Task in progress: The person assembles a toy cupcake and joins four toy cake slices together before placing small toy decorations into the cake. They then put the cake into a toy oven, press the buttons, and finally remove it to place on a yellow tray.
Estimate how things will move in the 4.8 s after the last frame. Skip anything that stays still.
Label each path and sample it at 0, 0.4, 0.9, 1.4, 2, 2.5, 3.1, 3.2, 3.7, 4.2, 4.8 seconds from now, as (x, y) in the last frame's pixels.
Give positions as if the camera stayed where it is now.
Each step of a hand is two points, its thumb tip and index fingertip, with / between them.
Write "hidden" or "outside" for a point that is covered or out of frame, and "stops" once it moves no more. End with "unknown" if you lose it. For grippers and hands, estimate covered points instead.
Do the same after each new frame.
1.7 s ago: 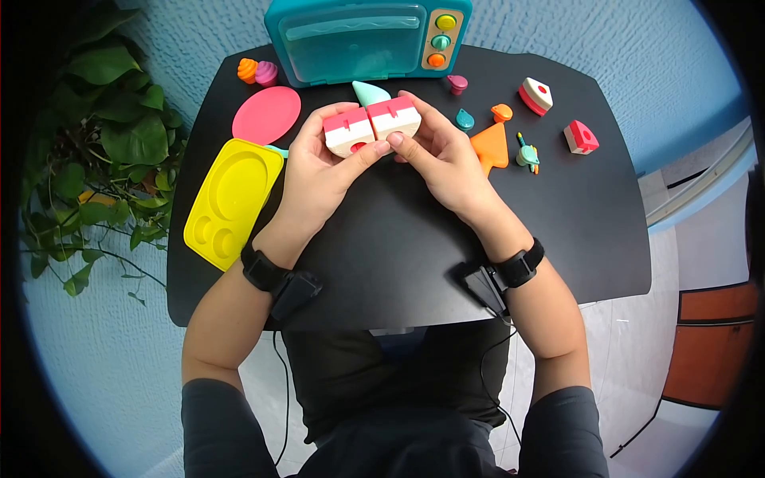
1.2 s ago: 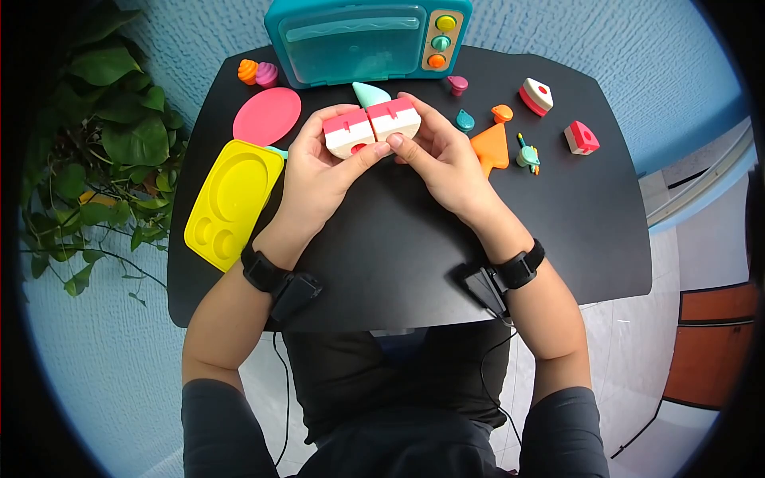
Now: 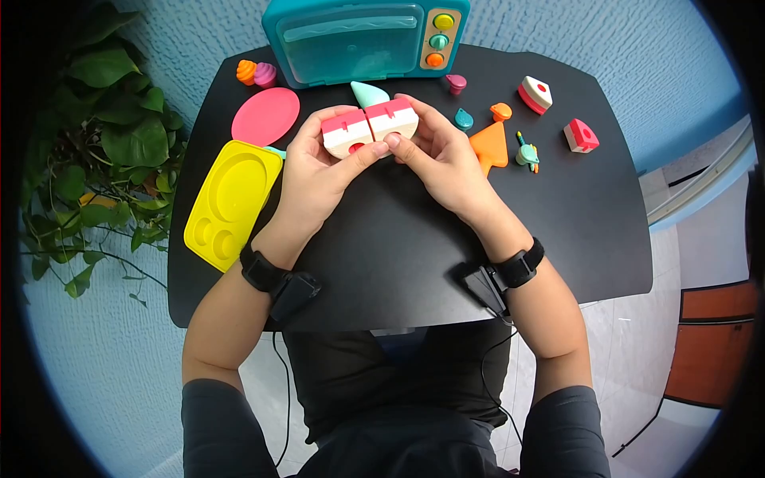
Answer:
pink and white toy cake slice: hidden hidden (347, 133) (346, 133) (352, 126) (358, 115) (363, 110) (363, 111) (364, 112) (364, 112) hidden
pink and white toy cake slice: (391, 119) (391, 120) (392, 120) (391, 120) (399, 123) (401, 129) stops
right hand: (389, 137)/(396, 100) (390, 136)/(396, 102) (387, 137)/(397, 104) stops

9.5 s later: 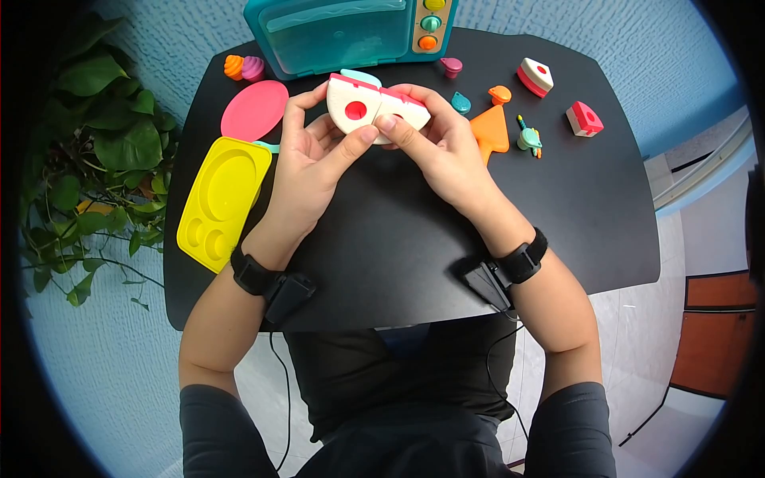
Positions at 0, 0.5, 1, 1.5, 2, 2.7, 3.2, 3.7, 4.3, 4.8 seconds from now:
pink and white toy cake slice: (353, 103) (354, 102) (352, 123) (351, 136) (344, 143) (344, 143) (344, 144) (346, 133) (340, 139) (340, 145)
pink and white toy cake slice: (402, 112) (401, 113) (399, 116) (397, 123) (393, 124) (393, 124) (392, 124) (395, 117) (386, 122) (384, 124)
right hand: (384, 117)/(387, 93) (384, 117)/(386, 93) (362, 152)/(396, 73) (356, 173)/(382, 94) (354, 176)/(381, 93) (351, 178)/(381, 90) (350, 180)/(381, 90) (368, 155)/(388, 81) (407, 97)/(389, 91) (397, 105)/(382, 98)

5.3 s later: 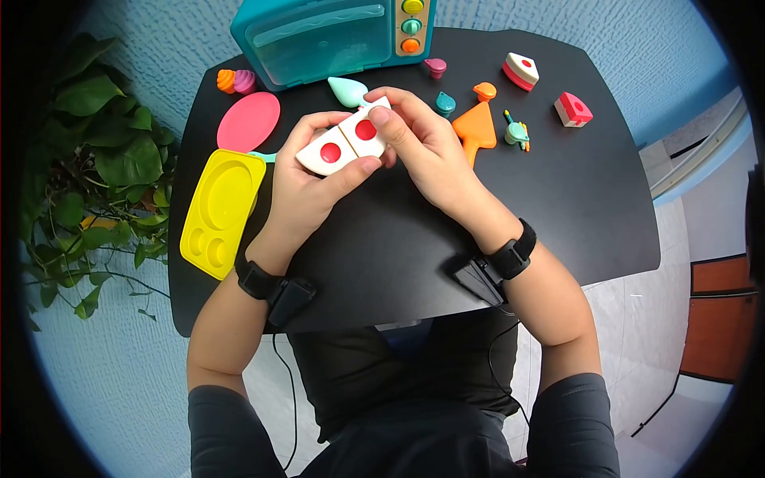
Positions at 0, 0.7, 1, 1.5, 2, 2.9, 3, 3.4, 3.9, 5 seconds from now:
left hand: (371, 161)/(352, 119) (372, 155)/(332, 106) (366, 155)/(322, 95) (365, 150)/(317, 95) (363, 152)/(339, 103) (376, 165)/(357, 102) stops
right hand: (373, 113)/(365, 103) (376, 112)/(369, 87) (386, 104)/(368, 85) (375, 114)/(363, 88) (373, 112)/(361, 100) (371, 119)/(351, 121) (369, 122)/(350, 120) (362, 128)/(348, 116) (366, 125)/(348, 120) (364, 126)/(345, 122)

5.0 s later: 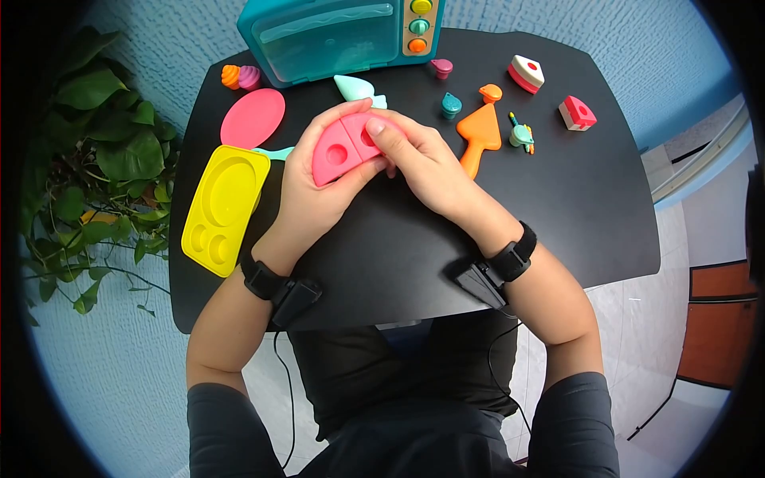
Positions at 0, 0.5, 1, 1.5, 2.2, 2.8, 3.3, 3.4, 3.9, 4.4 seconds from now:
pink and white toy cake slice: (335, 153) (335, 156) (352, 151) (348, 150) (363, 160) (385, 201) stops
pink and white toy cake slice: (367, 134) (369, 137) (373, 129) (374, 123) (386, 157) (425, 198) stops
pink and white toy cake slice: (526, 74) (526, 74) (526, 74) (526, 74) (532, 70) (323, 126) (322, 126) (315, 123) (349, 120) (346, 117)
pink and white toy cake slice: (577, 114) (577, 114) (577, 114) hidden hidden hidden (393, 141) (402, 135) (407, 116) (393, 112)
left hand: (385, 166)/(366, 105) (384, 170)/(360, 98) (358, 139)/(371, 111) (352, 132)/(355, 110) (373, 152)/(373, 136) (330, 119)/(361, 103) (321, 119)/(356, 107) (312, 117)/(351, 107) (346, 121)/(349, 102) (338, 114)/(342, 103)
right hand: (372, 126)/(353, 120) (375, 124)/(350, 132) (384, 107)/(369, 116) (534, 81)/(558, 64) (521, 78)/(543, 59) (324, 146)/(305, 86) (358, 170)/(359, 104) (361, 150)/(366, 106) (404, 103)/(396, 96) (387, 134)/(391, 92)

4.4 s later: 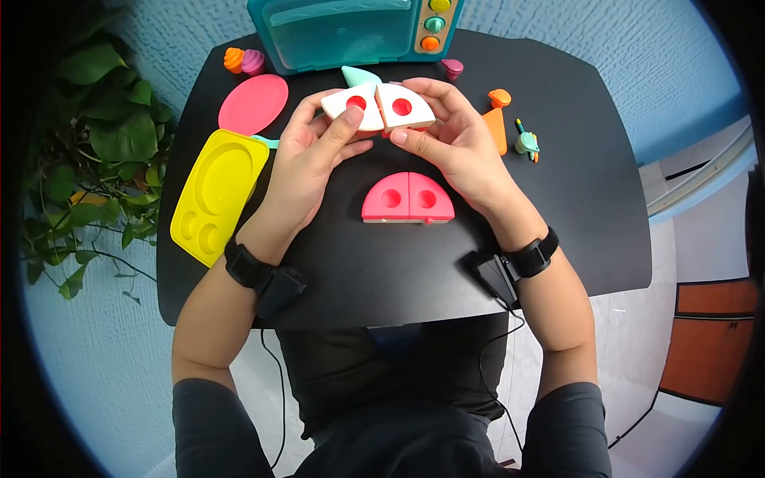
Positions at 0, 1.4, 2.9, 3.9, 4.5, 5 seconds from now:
pink and white toy cake slice: (355, 109) (341, 115) (358, 136) (358, 148) stops
pink and white toy cake slice: (404, 108) (407, 107) (392, 115) (388, 112) (385, 113) (378, 109)
left hand: (347, 105)/(351, 94) (333, 102)/(350, 93) (364, 122)/(366, 100) (350, 108)/(374, 106) (350, 107)/(373, 104) (348, 111)/(359, 101)
right hand: (397, 129)/(403, 86) (409, 112)/(412, 78) (397, 129)/(403, 89) (395, 130)/(389, 93) (394, 130)/(385, 94) (396, 123)/(400, 94)

